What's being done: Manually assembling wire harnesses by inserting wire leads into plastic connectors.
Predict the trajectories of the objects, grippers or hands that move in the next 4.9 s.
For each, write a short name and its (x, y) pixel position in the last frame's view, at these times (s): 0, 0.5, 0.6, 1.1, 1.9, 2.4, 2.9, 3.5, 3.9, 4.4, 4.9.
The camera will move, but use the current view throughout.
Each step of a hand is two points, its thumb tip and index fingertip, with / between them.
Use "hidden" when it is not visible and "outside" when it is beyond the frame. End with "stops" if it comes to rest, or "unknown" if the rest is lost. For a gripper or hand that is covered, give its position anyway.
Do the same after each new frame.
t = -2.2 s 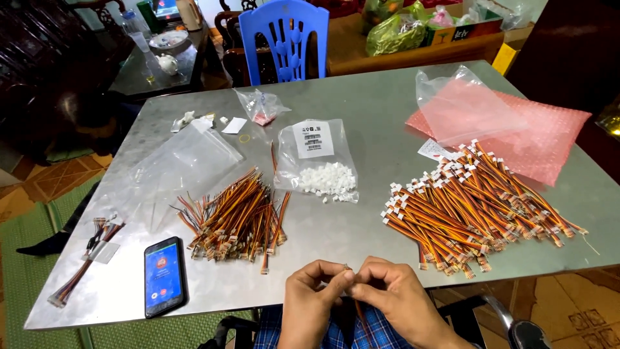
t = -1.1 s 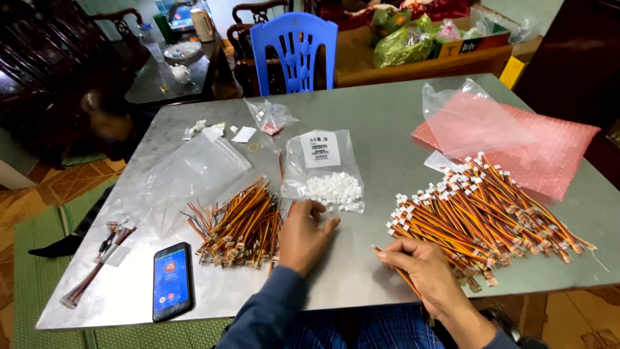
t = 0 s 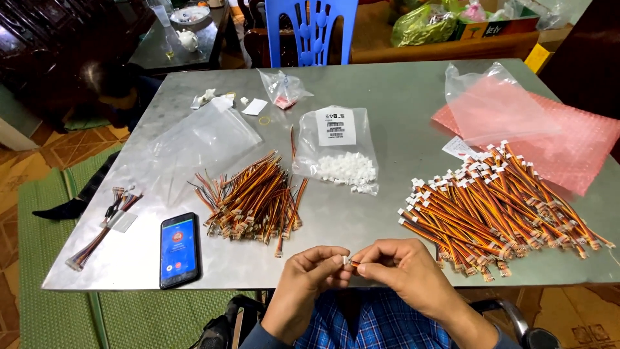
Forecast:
orange multi-wire lead: (360, 266) (359, 269) (359, 269) (361, 271) (361, 271) (361, 271) (359, 270) (356, 268) (357, 267) (356, 274) (425, 234)
small white plastic connector: (346, 261) (346, 264) (346, 264) (350, 268) (350, 269) (351, 267) (350, 267) (350, 264) (351, 263) (351, 272) (404, 220)
left hand: (344, 258)/(350, 254) (345, 261)/(352, 258) (345, 262)/(353, 259) (347, 267)/(355, 262) (348, 267)/(354, 263) (351, 267)/(356, 262) (349, 266)/(354, 261) (346, 259)/(353, 265) (347, 258)/(354, 268) (349, 261)/(351, 273) (286, 224)/(279, 231)
right hand: (357, 268)/(356, 273) (356, 273)/(357, 278) (355, 272)/(358, 278) (358, 275)/(362, 283) (360, 274)/(358, 280) (360, 274)/(362, 283) (358, 273)/(358, 283) (355, 268)/(356, 278) (353, 269)/(351, 274) (353, 272)/(354, 280) (413, 216)/(411, 219)

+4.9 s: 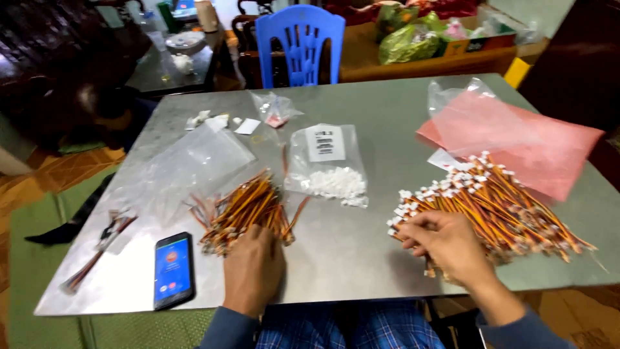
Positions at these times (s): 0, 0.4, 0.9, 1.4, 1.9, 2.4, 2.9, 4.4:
orange multi-wire lead: (412, 244) (431, 221) hidden hidden hidden hidden hidden hidden
orange multi-wire lead: (295, 217) (297, 211) (346, 250) (361, 284) (356, 325) (396, 298) (402, 289) (353, 282)
small white plastic connector: (391, 232) (406, 206) hidden hidden hidden hidden hidden hidden
left hand: (278, 239)/(271, 247) (285, 247)/(281, 244) (345, 281)/(329, 270) (362, 324)/(344, 310) (348, 285)/(346, 287) (366, 251)/(362, 245) (345, 205)/(340, 209) (342, 275)/(347, 271)
right hand: (399, 227)/(398, 230) (413, 213)/(413, 213) (337, 281)/(337, 285) (360, 258)/(363, 262) (339, 296)/(351, 306) (370, 263)/(369, 268) (375, 259)/(376, 265) (351, 283)/(353, 292)

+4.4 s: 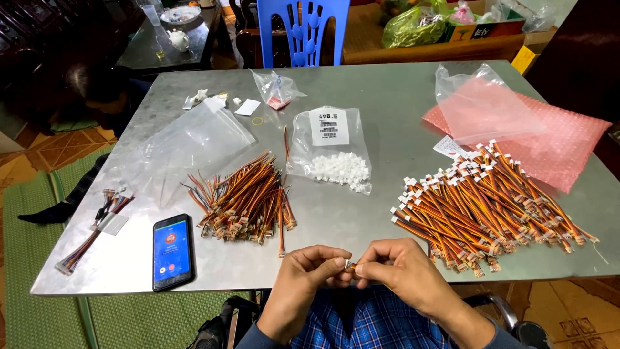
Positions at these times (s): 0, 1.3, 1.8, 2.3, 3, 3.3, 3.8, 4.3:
orange multi-wire lead: (359, 268) (355, 267) (350, 262) (349, 268) (397, 252) (450, 205) hidden hidden
orange multi-wire lead: (281, 227) (281, 227) (281, 227) (281, 227) (282, 225) (283, 225) (266, 222) (291, 235)
small white plastic connector: (347, 264) (346, 265) (345, 260) (343, 266) (373, 241) (432, 198) hidden hidden
left hand: (346, 261)/(351, 257) (346, 263)/(351, 261) (343, 257)/(346, 263) (340, 259)/(340, 269) (309, 250)/(289, 244) (272, 249)/(266, 252) (260, 250)/(259, 235) (309, 269)/(308, 262)
right hand: (355, 269)/(357, 278) (352, 269)/(349, 276) (348, 265)/(350, 273) (347, 270)/(347, 280) (381, 256)/(379, 257) (437, 195)/(439, 200) (445, 189)/(451, 176) (369, 248)/(364, 245)

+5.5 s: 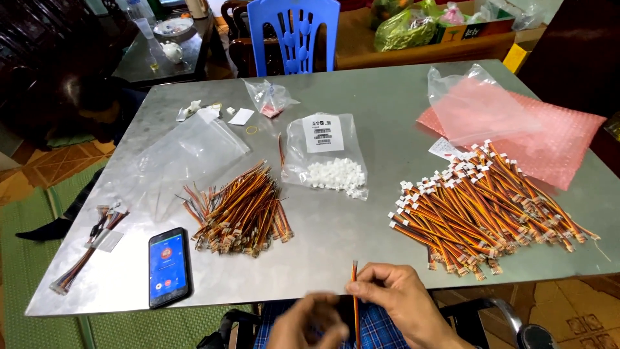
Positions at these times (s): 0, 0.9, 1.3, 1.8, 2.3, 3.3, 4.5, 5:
orange multi-wire lead: (356, 305) (361, 276) (410, 276) (410, 274) (409, 273) (354, 277) (349, 283) (346, 281)
left hand: (348, 330)/(340, 300) (357, 268)/(355, 276) (347, 208)/(341, 186) (354, 196)/(346, 184) (318, 216)/(324, 213) (339, 271)/(342, 266) (340, 280)/(345, 274) (340, 278)/(345, 273)
right hand: (346, 287)/(357, 296) (358, 280)/(359, 284) (387, 255)/(388, 259) (387, 252)/(388, 258) (387, 255)/(388, 259) (353, 276)/(351, 287) (354, 283)/(355, 295) (349, 282)/(346, 288)

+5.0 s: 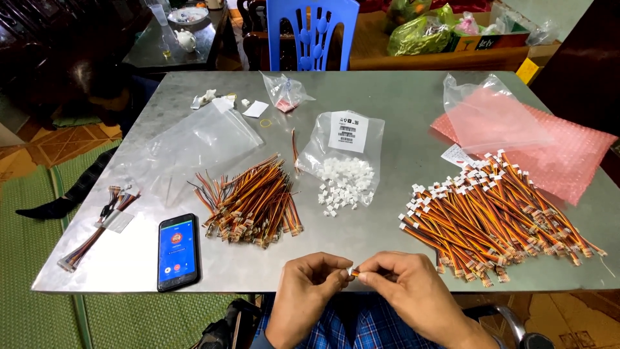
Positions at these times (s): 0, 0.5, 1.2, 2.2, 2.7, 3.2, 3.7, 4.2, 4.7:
orange multi-wire lead: (357, 274) (355, 273) (355, 273) (352, 273) (380, 266) (386, 265) (381, 264) (419, 228) hidden
orange multi-wire lead: hidden hidden hidden hidden hidden (300, 198) (303, 209) (316, 222) (335, 241)
small white plastic connector: (350, 272) (350, 271) (348, 269) (348, 271) (367, 256) (372, 255) (367, 257) (398, 219) hidden
left hand: (350, 271)/(355, 267) (347, 263)/(354, 270) (346, 260)/(351, 274) (345, 259)/(346, 272) (318, 228)/(291, 214) (288, 220)/(286, 225) (311, 229)/(301, 208) (332, 252)/(323, 233) (351, 282)/(327, 254)
right hand: (359, 275)/(355, 282) (357, 277)/(355, 285) (356, 276)/(354, 283) (352, 275)/(355, 284) (372, 266)/(374, 274) (377, 264)/(379, 274) (376, 269)/(378, 273) (407, 224)/(408, 231) (339, 275)/(339, 279)

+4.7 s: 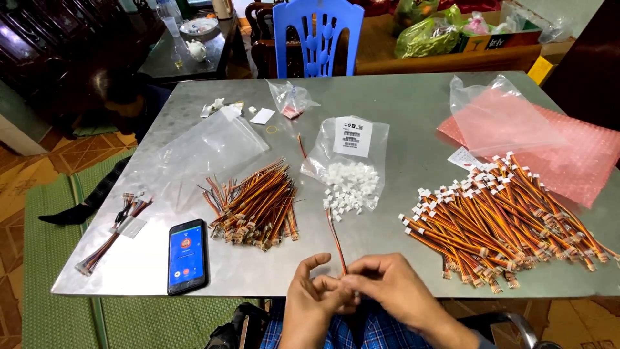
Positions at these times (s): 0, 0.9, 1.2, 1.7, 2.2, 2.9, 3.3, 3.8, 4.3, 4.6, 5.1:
orange multi-wire lead: (338, 246) (352, 264) (354, 263) (366, 296) (369, 323) (380, 267) (379, 263) (368, 268) (357, 275) stops
small white plastic connector: hidden hidden hidden hidden hidden hidden hidden (337, 262) (345, 270) stops
left hand: (355, 287)/(331, 259) (354, 307)/(335, 265) (359, 307)/(341, 267) (365, 343)/(360, 301) (360, 284)/(354, 288) (358, 260)/(350, 243) (335, 220)/(331, 221) (342, 265)/(339, 259) (343, 268)/(351, 266) stops
right hand: (342, 281)/(342, 285) (345, 297)/(350, 304) (348, 289)/(353, 296) (359, 270)/(363, 277) (353, 298)/(365, 305) (372, 268)/(372, 269) (375, 263)/(374, 267) (365, 268)/(364, 276) (357, 275)/(355, 284) (357, 276)/(356, 283) (359, 275)/(360, 286)

